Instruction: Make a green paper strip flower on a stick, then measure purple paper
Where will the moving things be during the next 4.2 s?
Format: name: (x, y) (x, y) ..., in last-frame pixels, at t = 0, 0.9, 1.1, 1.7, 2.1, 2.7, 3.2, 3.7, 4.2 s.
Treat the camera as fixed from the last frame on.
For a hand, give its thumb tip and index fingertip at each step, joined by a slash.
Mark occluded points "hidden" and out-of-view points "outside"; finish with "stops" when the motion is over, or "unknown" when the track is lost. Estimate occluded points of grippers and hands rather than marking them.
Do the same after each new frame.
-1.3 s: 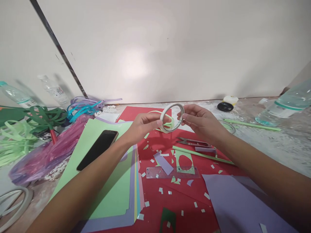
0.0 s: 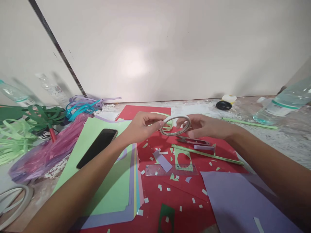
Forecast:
white tape roll: (175, 126) (168, 147) (168, 147) (167, 148) (167, 148) (160, 144) (160, 144) (161, 145) (162, 149)
thread snips: (193, 141) hidden hidden hidden hidden (188, 140) (182, 136) (173, 130) (172, 133)
left hand: (167, 124)/(173, 122) (169, 140)/(169, 140) (170, 139)/(168, 141) (170, 139)/(167, 143) (168, 137)/(167, 141) (164, 131)/(163, 134) (162, 128)/(159, 132) (162, 129)/(159, 132) (163, 131)/(161, 135)
right hand: (185, 136)/(177, 132) (165, 159)/(172, 166) (165, 158)/(173, 166) (165, 159)/(171, 167) (164, 159)/(172, 167) (195, 143)/(196, 140) unknown

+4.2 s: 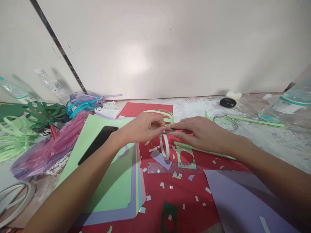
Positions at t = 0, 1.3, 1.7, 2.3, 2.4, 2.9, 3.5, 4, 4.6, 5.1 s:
white tape roll: (165, 147) (166, 148) (165, 148) (154, 203) stops
thread snips: (175, 130) (174, 131) (175, 131) (191, 129) (191, 135) hidden hidden hidden (190, 134) (190, 134)
bunch of looped light green paper strips: (164, 118) (164, 118) (164, 118) (164, 118) (164, 118) (164, 118) (164, 118) (164, 118) (153, 115) (155, 114)
left hand: (166, 128)/(163, 132) (168, 130)/(163, 136) (164, 130)/(162, 135) (170, 132)/(167, 138) (171, 130)/(169, 137) (174, 120)/(172, 127) (178, 122)/(176, 128) (157, 104)/(160, 100) (152, 103)/(152, 106) (149, 103)/(147, 105)
right hand: (175, 134)/(174, 137) (173, 134)/(170, 137) (174, 134)/(176, 141) (191, 133)/(195, 137) (191, 135)/(195, 138) (179, 127)/(175, 127) (183, 126)/(178, 129) (163, 120)/(165, 123) (160, 111)/(161, 113) (165, 109)/(168, 113)

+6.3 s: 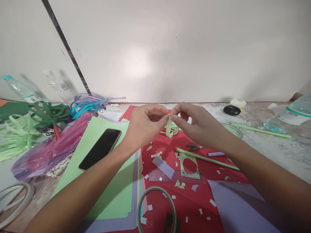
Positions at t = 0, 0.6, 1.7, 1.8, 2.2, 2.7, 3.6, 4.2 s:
bunch of looped light green paper strips: (169, 126) (170, 127) (166, 124) (163, 121) (163, 122) (165, 121) (158, 123) (157, 124)
left hand: (171, 117)/(171, 116) (171, 118)/(172, 115) (165, 108)/(164, 106) (158, 103)/(157, 100) (153, 117)/(153, 113) (149, 121)/(149, 123) (137, 96)/(134, 97) (146, 103)/(142, 106)
right hand: (172, 117)/(174, 121) (174, 116)/(173, 121) (173, 114)/(168, 115) (171, 122)/(168, 120) (173, 117)/(176, 125) (179, 112)/(182, 121) (169, 122)/(170, 129) (165, 137)/(168, 143)

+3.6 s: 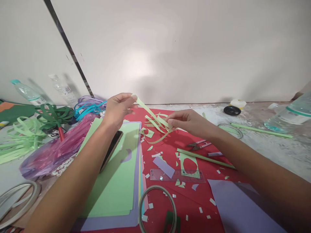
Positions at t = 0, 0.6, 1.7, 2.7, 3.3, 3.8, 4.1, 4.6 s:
white tape roll: (157, 212) (157, 212) (157, 212) (157, 212) (157, 212) (157, 208) (178, 180) (195, 127)
thread snips: (200, 145) (200, 145) (200, 145) (200, 144) (193, 126) (156, 189) (173, 156) (217, 112)
bunch of looped light green paper strips: (157, 123) (158, 124) (159, 112) (159, 129) (156, 134) (157, 136) (157, 131) (161, 142)
left hand: (138, 98)/(135, 98) (146, 104)/(142, 107) (140, 83)/(137, 89) (163, 101)/(161, 96) (164, 113)/(170, 112) (160, 115)/(170, 116) (162, 107)/(169, 106) (190, 132)/(187, 137)
right hand: (169, 122)/(170, 129) (166, 137)/(169, 143) (170, 116)/(169, 116) (203, 147)/(204, 147) (193, 131)/(197, 134) (165, 194)/(162, 190) (184, 160)/(176, 160) (199, 115)/(199, 112)

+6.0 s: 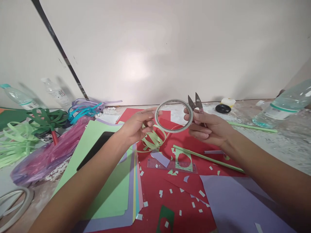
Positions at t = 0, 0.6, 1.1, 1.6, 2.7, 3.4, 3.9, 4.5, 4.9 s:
white tape roll: (174, 116) (178, 106) (171, 115) (167, 143) (164, 150) (166, 150) stops
thread snips: (197, 108) (201, 108) (201, 106) (174, 130) (179, 136) (178, 137) (176, 138) stops
left hand: (158, 116)/(160, 114) (150, 115)/(156, 110) (163, 120)/(166, 118) (164, 136)/(170, 135) (164, 135)/(163, 139) stops
right hand: (190, 115)/(194, 117) (191, 105)/(199, 111) (186, 109)/(196, 112) (167, 145)/(174, 148) (178, 135)/(180, 141) (174, 139)/(174, 143) (173, 141)/(173, 145) stops

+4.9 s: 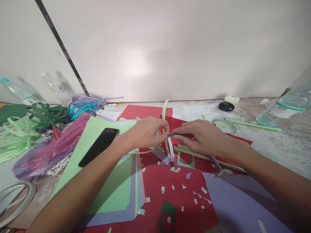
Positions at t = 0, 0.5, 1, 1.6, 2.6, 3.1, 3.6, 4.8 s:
white tape roll: (170, 148) (173, 150) (174, 200) stops
thread snips: (180, 135) (187, 133) (183, 137) stops
bunch of looped light green paper strips: (155, 138) (155, 137) (156, 138) hidden (157, 133) (163, 137) stops
left hand: (167, 134)/(166, 137) (169, 135)/(168, 139) (175, 126)/(171, 131) (171, 124)/(171, 125) (178, 132)/(187, 113) (176, 120)/(176, 124) (178, 122)/(180, 123) (176, 120)/(177, 122)
right hand: (177, 138)/(175, 143) (185, 139)/(187, 142) (179, 133)/(181, 135) (177, 125)/(179, 129) (178, 127)/(182, 127) (182, 122)/(183, 123) (182, 122)/(183, 126) (180, 120)/(177, 124)

